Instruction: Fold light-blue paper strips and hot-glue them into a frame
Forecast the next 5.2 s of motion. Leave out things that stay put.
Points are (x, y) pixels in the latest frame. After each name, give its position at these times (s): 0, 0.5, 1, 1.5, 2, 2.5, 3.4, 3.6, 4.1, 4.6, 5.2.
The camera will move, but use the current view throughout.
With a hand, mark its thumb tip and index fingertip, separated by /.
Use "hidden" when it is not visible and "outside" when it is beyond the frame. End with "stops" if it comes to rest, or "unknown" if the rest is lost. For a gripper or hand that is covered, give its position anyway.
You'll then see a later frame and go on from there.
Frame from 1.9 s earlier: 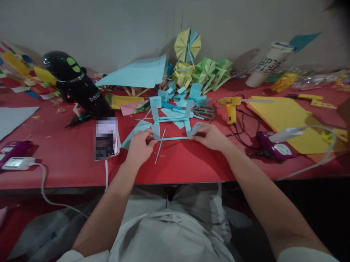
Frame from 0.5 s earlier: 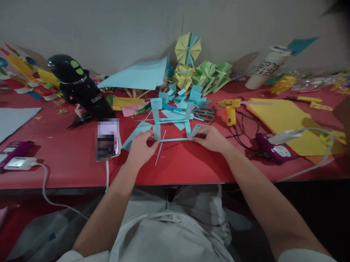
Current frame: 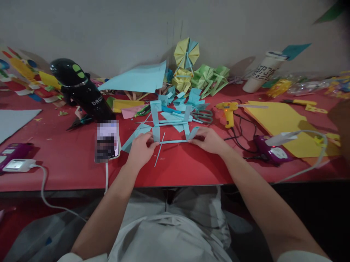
left hand: (157, 143)/(154, 142) (154, 143)/(155, 138) (152, 125)/(146, 112) (156, 127)/(158, 121) (157, 122)/(159, 120) (163, 122)/(162, 121) (164, 122)/(162, 120) (164, 122)/(161, 120) (164, 121)/(162, 119) (165, 120)/(163, 118) (166, 122)/(166, 119)
right hand: (188, 140)/(188, 142) (190, 141)/(190, 142) (191, 126)/(189, 118) (187, 123)/(190, 123) (187, 122)/(191, 122) (190, 119)/(193, 119) (189, 121)/(191, 122) stops

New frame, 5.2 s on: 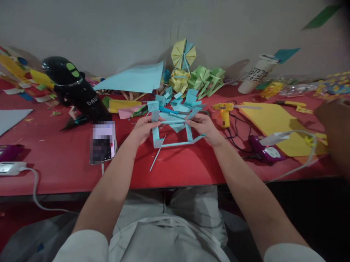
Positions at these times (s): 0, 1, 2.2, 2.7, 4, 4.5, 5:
light-blue paper frame: (173, 133) (172, 135) (174, 133) (177, 130) stops
wide light-blue paper offcut: (173, 122) (173, 122) (161, 126) (159, 126) stops
left hand: (163, 123)/(163, 120) (161, 122)/(162, 114) (155, 119)/(153, 114) (155, 118)/(153, 115) (158, 120)/(155, 119) (158, 120)/(154, 120) (155, 123)/(152, 117)
right hand: (185, 121)/(186, 122) (184, 122)/(185, 121) (186, 120)/(188, 120) (190, 117)/(191, 116) stops

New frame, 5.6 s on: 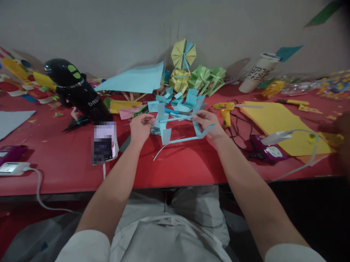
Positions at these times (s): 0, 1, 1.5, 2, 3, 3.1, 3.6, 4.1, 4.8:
light-blue paper frame: (179, 129) (176, 143) stops
thin light-blue paper sliver: (162, 148) (153, 159) stops
wide light-blue paper offcut: (157, 127) (158, 124) (158, 124) (157, 123) (157, 123) (157, 124) (157, 124) (157, 123) (152, 120)
left hand: (154, 120)/(154, 119) (159, 121)/(156, 115) (156, 118)/(155, 116) (152, 115)/(154, 116) (152, 116)/(150, 115) (153, 117)/(150, 115) (153, 118)/(151, 117) (149, 114)/(149, 116) (145, 109)/(144, 110)
right hand: (192, 116)/(193, 115) (186, 126)/(186, 125) (185, 124)/(186, 125) (185, 125)/(186, 125) (184, 125)/(186, 125) (184, 125)/(186, 125) (184, 125)/(186, 126) (184, 128)/(184, 128) (183, 129)/(184, 129)

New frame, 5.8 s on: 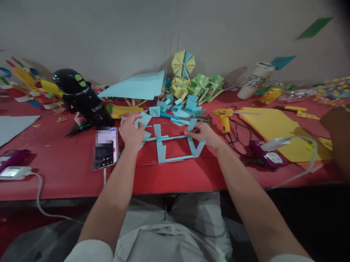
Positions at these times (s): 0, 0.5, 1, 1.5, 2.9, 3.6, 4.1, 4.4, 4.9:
light-blue paper frame: (176, 147) (178, 141) (178, 135) (179, 130) (178, 118) (181, 112) (178, 119) (177, 121) (173, 125)
thin light-blue paper sliver: (153, 164) (155, 155) (156, 152) (155, 148) (154, 140) (143, 150) (142, 153) stops
left hand: (142, 124)/(144, 118) (155, 138)/(160, 132) (152, 130)/(154, 125) (163, 132)/(160, 131) (160, 125)/(160, 127) (152, 127)/(153, 125) (163, 128)/(161, 127) (164, 132)/(163, 131) (163, 135)/(161, 133)
right hand: (183, 134)/(185, 134) (188, 128)/(189, 128) (192, 122)/(192, 122) (195, 118)/(195, 118) (190, 129)/(192, 126) (192, 124)/(194, 124) (189, 129)/(191, 127) (189, 130)/(192, 128) (188, 132)/(190, 129)

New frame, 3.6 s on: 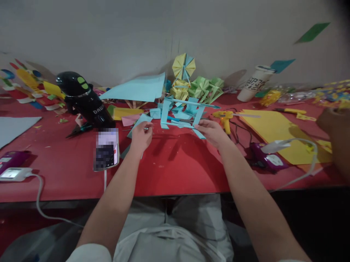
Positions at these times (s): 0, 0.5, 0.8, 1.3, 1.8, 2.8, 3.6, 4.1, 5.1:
light-blue paper frame: (182, 114) (178, 121) (177, 123) (174, 127) (175, 130) (176, 141) (176, 146) stops
left hand: (153, 128)/(154, 127) (163, 130)/(162, 128) (165, 134)/(164, 132) (164, 137)/(162, 135) (165, 138)/(161, 132) (163, 131)/(157, 134) (160, 137)/(161, 135) (160, 138)/(162, 136) (159, 137)/(159, 134)
right hand: (193, 126)/(195, 126) (189, 131)/(192, 129) (189, 131)/(192, 129) (189, 134)/(191, 131) (187, 140)/(184, 132) (190, 129)/(192, 134) (187, 134)/(186, 135) stops

